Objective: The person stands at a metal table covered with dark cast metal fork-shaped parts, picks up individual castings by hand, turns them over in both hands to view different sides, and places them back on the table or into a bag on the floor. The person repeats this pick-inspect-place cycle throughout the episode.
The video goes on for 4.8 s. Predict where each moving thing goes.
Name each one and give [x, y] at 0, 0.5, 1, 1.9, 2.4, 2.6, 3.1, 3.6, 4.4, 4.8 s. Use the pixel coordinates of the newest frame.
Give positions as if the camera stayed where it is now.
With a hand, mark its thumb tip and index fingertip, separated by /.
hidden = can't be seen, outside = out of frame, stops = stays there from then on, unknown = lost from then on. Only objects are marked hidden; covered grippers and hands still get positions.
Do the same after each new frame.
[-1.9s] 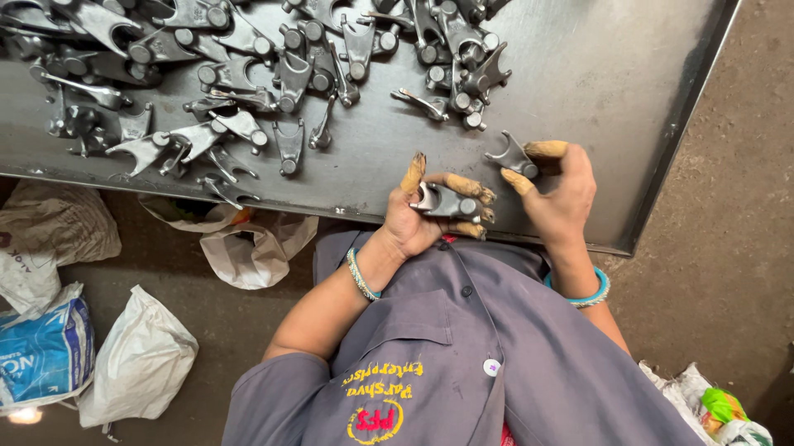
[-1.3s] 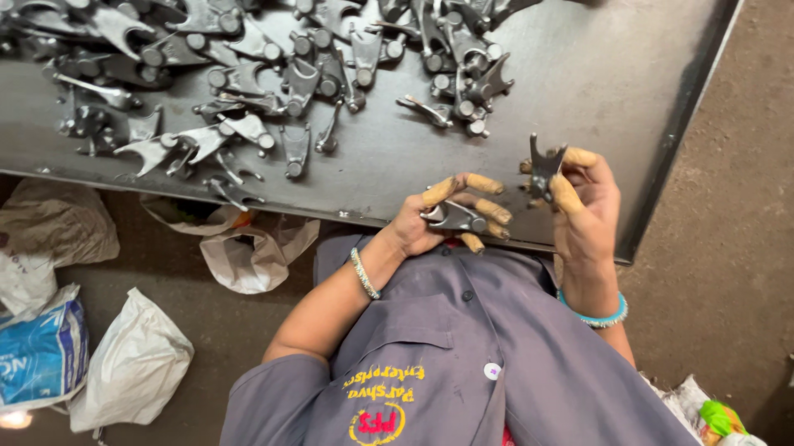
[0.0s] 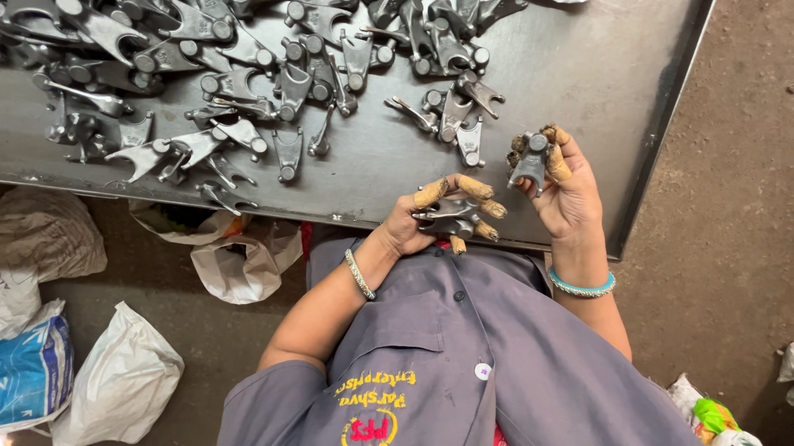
stack of metal fork castings: [447, 224] [442, 224] [440, 226] [453, 198] hidden hidden hidden hidden hidden hidden
metal fork casting: [449, 211] [447, 217] [442, 218] [458, 190] hidden hidden hidden hidden hidden hidden
metal fork casting: [531, 162] [459, 205] [456, 207] [466, 180] hidden hidden hidden hidden hidden hidden
metal fork casting: [470, 141] [470, 141] [473, 163] [522, 133] hidden hidden hidden hidden hidden hidden
metal fork casting: [478, 93] [478, 93] [478, 93] [478, 93] [478, 93] [482, 91] [509, 142] [513, 163] [511, 174] [498, 178]
metal fork casting: [453, 115] [453, 115] [453, 115] [453, 115] [453, 115] [453, 115] [465, 138] [477, 132] [517, 137] [517, 137]
metal fork casting: hidden hidden hidden hidden hidden hidden [449, 112] [462, 122] [503, 122] [503, 122]
metal fork casting: [413, 115] [413, 115] [413, 115] [413, 115] [416, 116] [417, 117] [419, 118] [449, 130] [473, 133] [473, 133]
left hand: [439, 179]/[488, 188] [437, 177]/[478, 185] [427, 183]/[467, 192] [446, 139]/[497, 152] unknown
right hand: [554, 148]/[548, 131] [509, 156]/[515, 151] [476, 179]/[496, 166] [554, 134]/[542, 133] outside [480, 112]/[491, 67] [503, 154]/[504, 129] [509, 172]/[514, 151] [528, 166]/[538, 144] [523, 172]/[522, 148]

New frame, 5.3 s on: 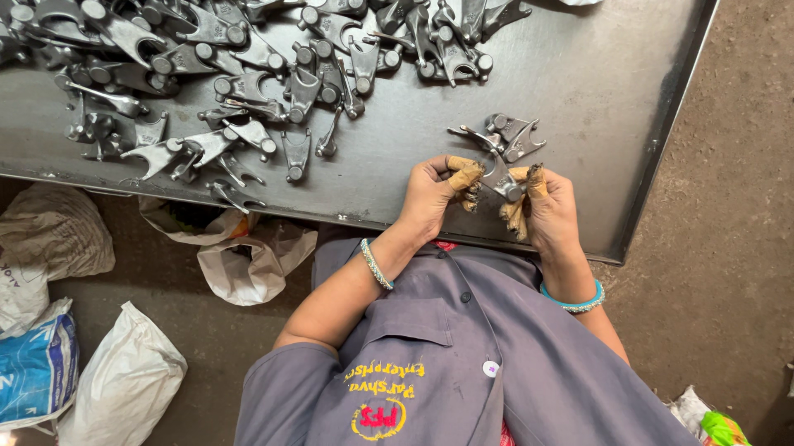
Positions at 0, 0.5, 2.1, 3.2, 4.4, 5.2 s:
metal fork casting: [501, 181] [456, 185] [451, 219] [190, 226] hidden hidden
metal fork casting: [521, 144] [521, 144] [506, 174] hidden hidden hidden
metal fork casting: [506, 126] [506, 126] [506, 126] hidden [505, 152] [450, 154]
left hand: [471, 170]/[473, 170] [434, 151]/[471, 152] [454, 176]/[487, 184] [147, 227]/[151, 212] [474, 159]/[476, 165] [448, 147]/[456, 145]
right hand: [537, 174]/[511, 179] [517, 178]/[514, 162] [536, 165]/[531, 167] [520, 118]/[516, 102] [531, 157]/[531, 123] [490, 142]/[488, 136]

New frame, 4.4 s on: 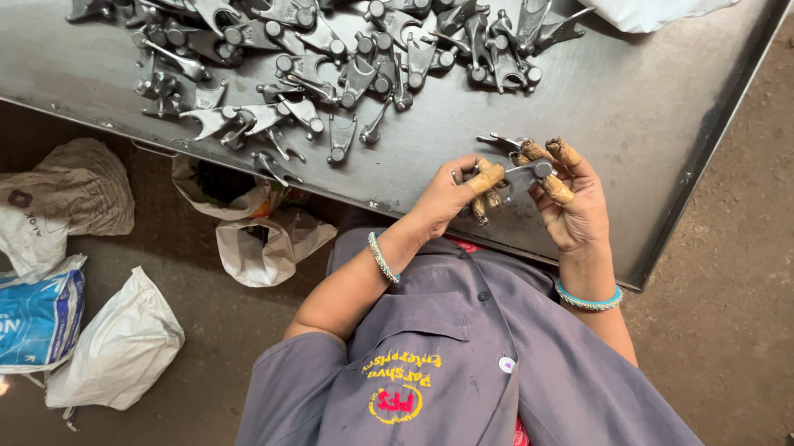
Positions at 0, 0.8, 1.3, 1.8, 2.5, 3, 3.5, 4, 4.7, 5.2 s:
metal fork casting: [526, 171] [471, 167] [340, 156] hidden hidden hidden hidden hidden hidden hidden
metal fork casting: [501, 142] [498, 146] [499, 137] [501, 129] hidden hidden hidden [581, 161] stops
bunch of metal fork castings: [242, 124] [242, 124] [242, 124] [242, 124] [242, 124] [237, 128] [325, 124] [450, 150] [494, 157] [521, 137]
metal fork casting: hidden hidden hidden hidden hidden hidden hidden hidden [459, 182] [472, 196]
left hand: [495, 174]/[496, 180] [471, 159]/[479, 159] [346, 140]/[343, 145] unknown
right hand: [550, 178]/[555, 146] [512, 160]/[511, 154] [526, 152]/[522, 139] [526, 138]/[524, 130] [333, 167]/[297, 125] [277, 141]/[257, 111] [355, 162]/[329, 125] [443, 189]/[432, 146] [497, 201]/[508, 175] [510, 224]/[526, 207]

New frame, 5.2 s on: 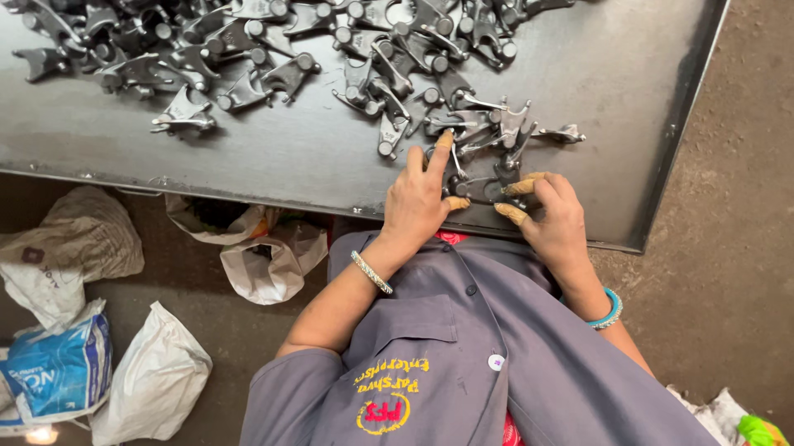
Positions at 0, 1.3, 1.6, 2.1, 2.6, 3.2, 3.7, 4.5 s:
metal fork casting: [459, 186] [466, 200] [467, 203] [465, 203] [465, 199] [466, 198] [468, 192] hidden
metal fork casting: [494, 190] [536, 174] [522, 172] [520, 174] [513, 175] [515, 179] [585, 120] hidden
left hand: [464, 202]/[449, 131] [492, 180]/[501, 173] [494, 185]/[498, 182] [491, 183]/[497, 182] [491, 178]/[498, 177] [493, 181]/[492, 185] [491, 184]/[500, 182] [483, 178]/[490, 168]
right hand: [501, 207]/[516, 188] [569, 177]/[545, 166] [560, 176]/[537, 170] [558, 177]/[535, 171] [550, 177]/[530, 173] [552, 184]/[524, 178] [561, 147]/[575, 125] [537, 146]/[545, 128]

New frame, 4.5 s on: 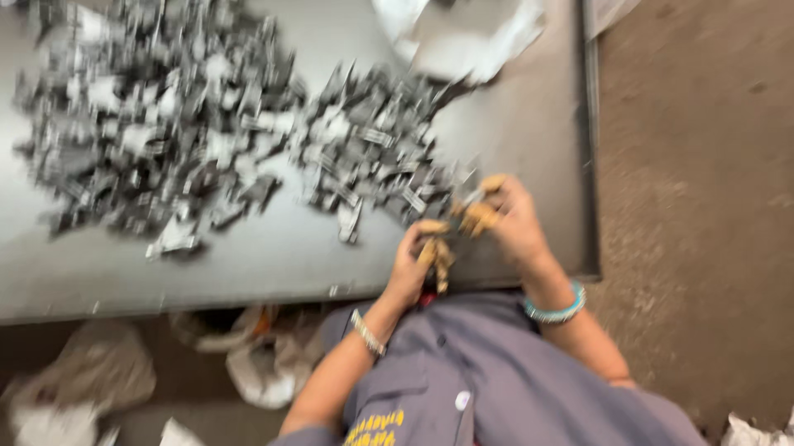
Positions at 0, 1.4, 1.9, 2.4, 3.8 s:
metal fork casting: hidden [160, 341] hidden hidden [422, 271]
metal fork casting: hidden [483, 193] [459, 206] [474, 210] [471, 208]
left hand: [437, 242]/[443, 232] [146, 363]/[167, 347] [110, 341]/[133, 324] unknown
right hand: [474, 207]/[479, 191] [480, 218]/[494, 187] [448, 222]/[459, 186] [462, 226]/[477, 191] [498, 215]/[483, 204]

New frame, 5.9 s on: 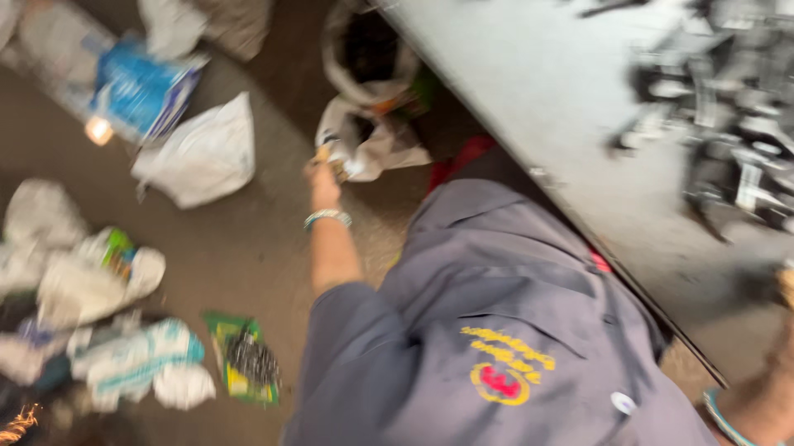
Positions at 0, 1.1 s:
left hand: [325, 143]/[324, 140] [674, 183]/[697, 212]
right hand: [755, 278]/[783, 279] [756, 282]/[759, 260]

